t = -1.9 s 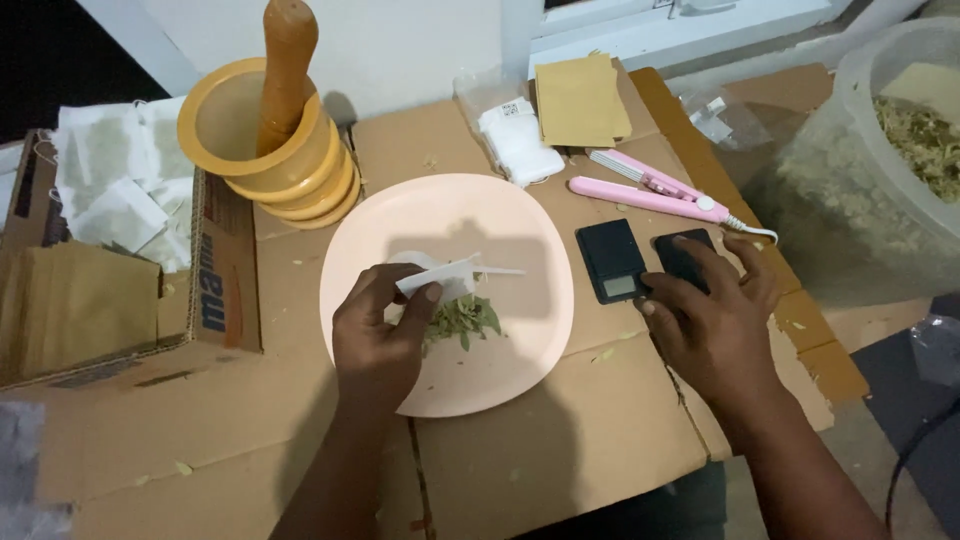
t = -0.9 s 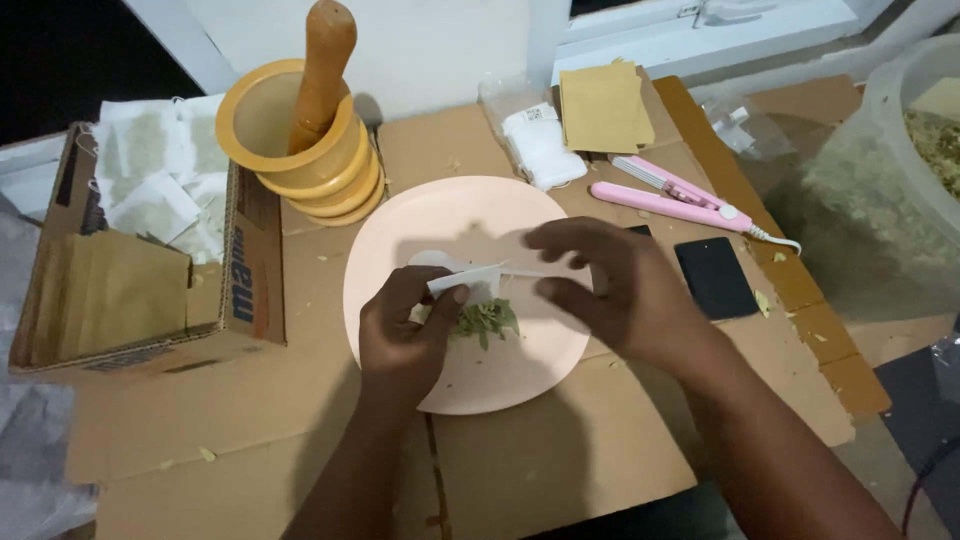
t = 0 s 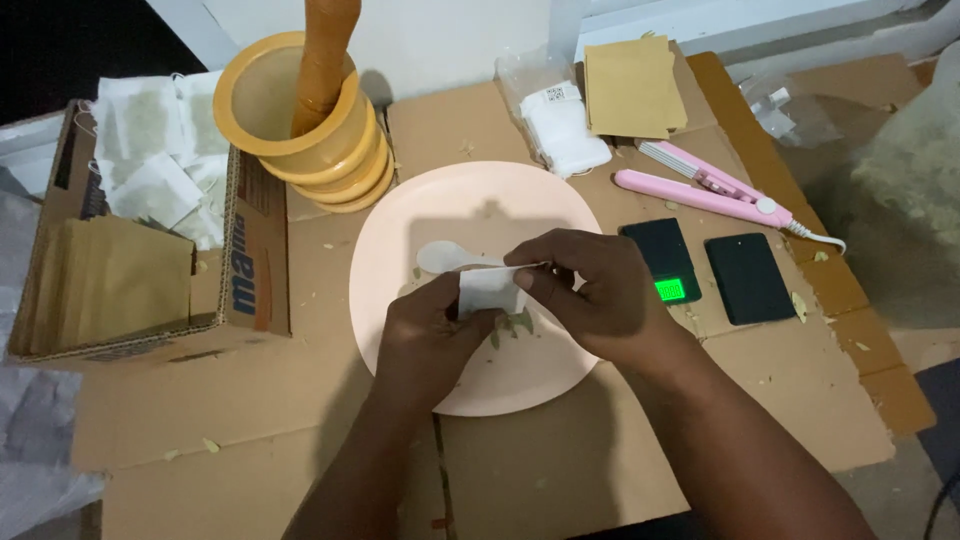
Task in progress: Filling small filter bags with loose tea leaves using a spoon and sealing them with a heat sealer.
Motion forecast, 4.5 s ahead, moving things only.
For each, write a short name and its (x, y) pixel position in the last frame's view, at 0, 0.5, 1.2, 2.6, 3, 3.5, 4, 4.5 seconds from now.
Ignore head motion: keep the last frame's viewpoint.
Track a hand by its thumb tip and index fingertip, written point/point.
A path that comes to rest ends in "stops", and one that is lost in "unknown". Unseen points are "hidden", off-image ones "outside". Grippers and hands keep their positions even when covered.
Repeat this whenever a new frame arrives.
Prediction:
white filter tea bag: (489, 289) (575, 236) (684, 219) (658, 243) stops
left hand: (496, 300)/(484, 299) (474, 308)/(472, 282) (468, 301)/(466, 271) (465, 294)/(456, 270) (457, 293)/(451, 268) (454, 294)/(452, 265) stops
right hand: (519, 271)/(513, 258) (620, 219)/(609, 206) (733, 195)/(724, 183) (765, 181)/(774, 149) (777, 176)/(789, 148) (780, 177)/(789, 148) (772, 186)/(776, 154) (700, 206)/(700, 192)

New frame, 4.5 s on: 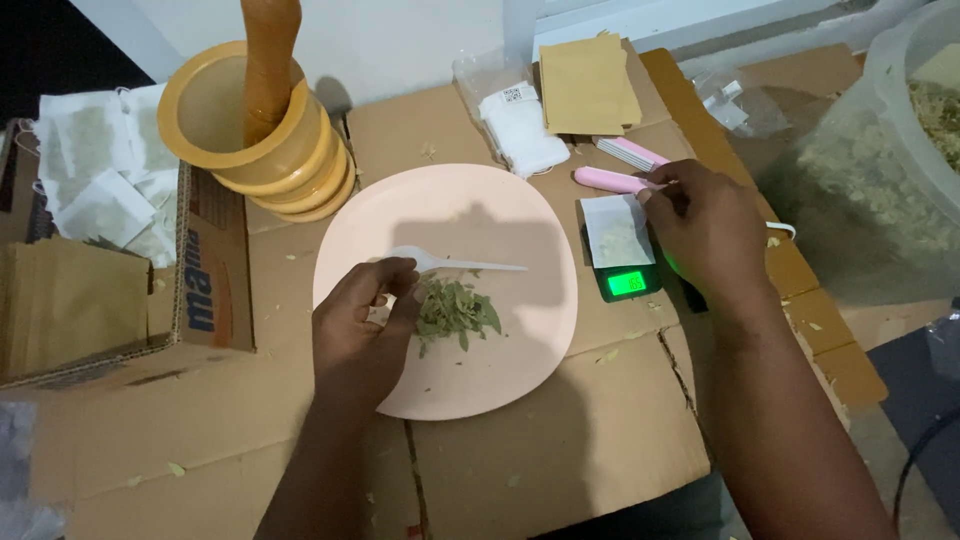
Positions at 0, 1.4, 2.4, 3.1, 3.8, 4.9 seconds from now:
white filter tea bag: (617, 231) (611, 223) (395, 281) (376, 273) (366, 272) (370, 259)
white plastic spoon: (454, 262) (454, 262) (454, 262) (454, 262) (461, 203) (465, 229)
left hand: (411, 292)/(409, 260) (414, 294)/(417, 267) (385, 271)/(382, 264) (345, 271)/(352, 263) (330, 270)/(342, 251) (370, 287)/(353, 248)
right hand: (654, 194)/(654, 181) (634, 184)/(638, 162) (421, 270)/(417, 241) (468, 255)/(459, 234) (512, 217)/(504, 199) (494, 237)/(511, 237)

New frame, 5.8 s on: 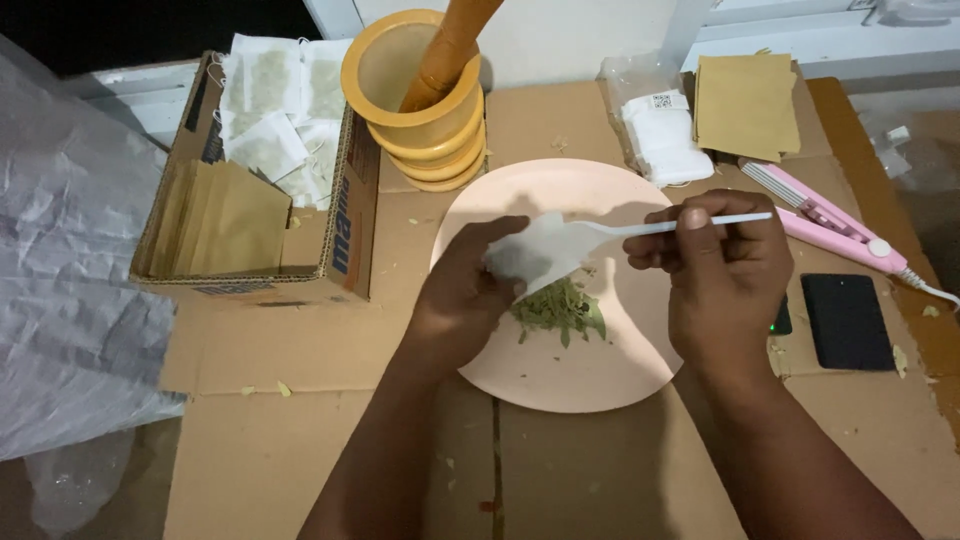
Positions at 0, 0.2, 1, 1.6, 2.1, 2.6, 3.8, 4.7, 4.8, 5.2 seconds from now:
white filter tea bag: (533, 253) (532, 250) (549, 256) (552, 256) (548, 254) (548, 252) (530, 262) (482, 242) stops
white plastic spoon: (645, 228) (648, 226) (635, 237) (636, 236) (629, 238) (629, 237) (624, 243) (622, 243) (615, 247) (606, 259)
left hand: (513, 284)/(523, 225) (520, 277)/(515, 226) (528, 284)/(532, 238) (526, 278)/(524, 238) (520, 278)/(518, 234) (519, 274)/(519, 234) (527, 292)/(521, 205) (507, 257)/(473, 190) (508, 257)/(473, 189) (505, 255)/(465, 186)
right hand: (693, 207)/(690, 212) (698, 207)/(698, 212) (668, 212)/(664, 227) (674, 215)/(677, 219) (665, 217)/(666, 221) (669, 216)/(667, 221) (665, 220)/(666, 226) (663, 213)/(661, 228) (643, 214)/(641, 230) (620, 243)/(619, 250)

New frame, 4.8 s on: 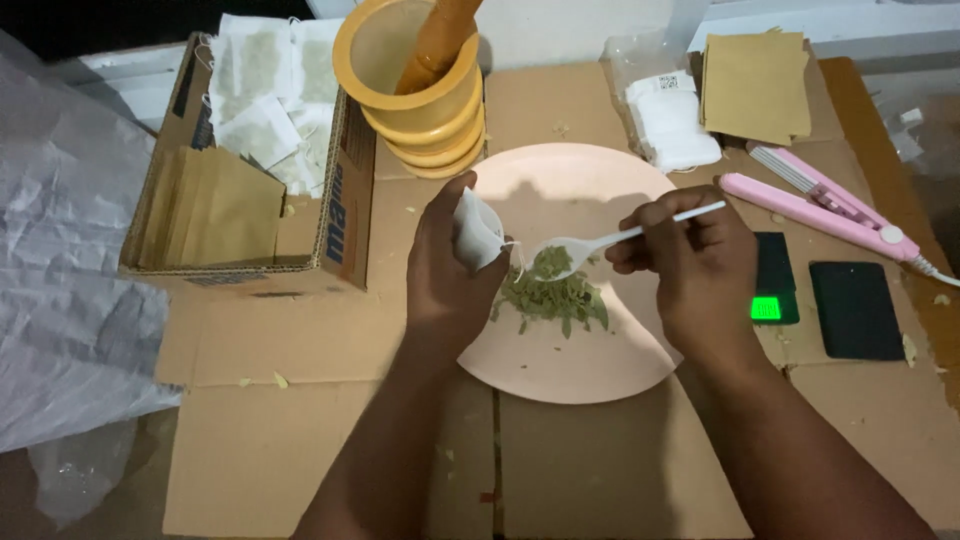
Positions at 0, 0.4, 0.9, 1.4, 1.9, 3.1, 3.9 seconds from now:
white filter tea bag: (478, 233) (476, 232) (447, 237) (427, 246) (525, 306) (526, 305) (555, 257)
white plastic spoon: (618, 237) (609, 249) (615, 220) (589, 232) (583, 246) stops
left hand: (507, 248)/(470, 177) (505, 245)/(463, 174) (448, 221)/(443, 177) (324, 246)/(431, 177) (381, 247)/(429, 180) (484, 242)/(491, 220) (530, 255)/(534, 254)
right hand: (648, 203)/(646, 219) (624, 233)/(623, 240) (650, 195)/(651, 202) (629, 227)/(636, 206) (538, 329)/(512, 285) (545, 297)/(535, 285) (597, 249)/(596, 243)

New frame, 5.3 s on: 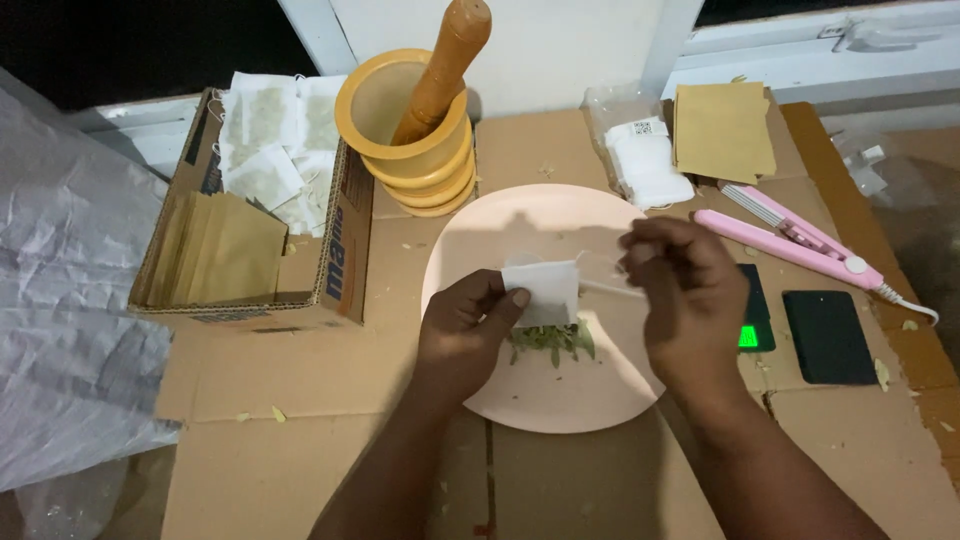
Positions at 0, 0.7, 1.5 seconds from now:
left hand: (515, 292)/(521, 294) (563, 308)/(560, 300) (565, 307)/(564, 299)
right hand: (638, 247)/(633, 228) (578, 289)/(586, 246) (565, 299)/(575, 261)

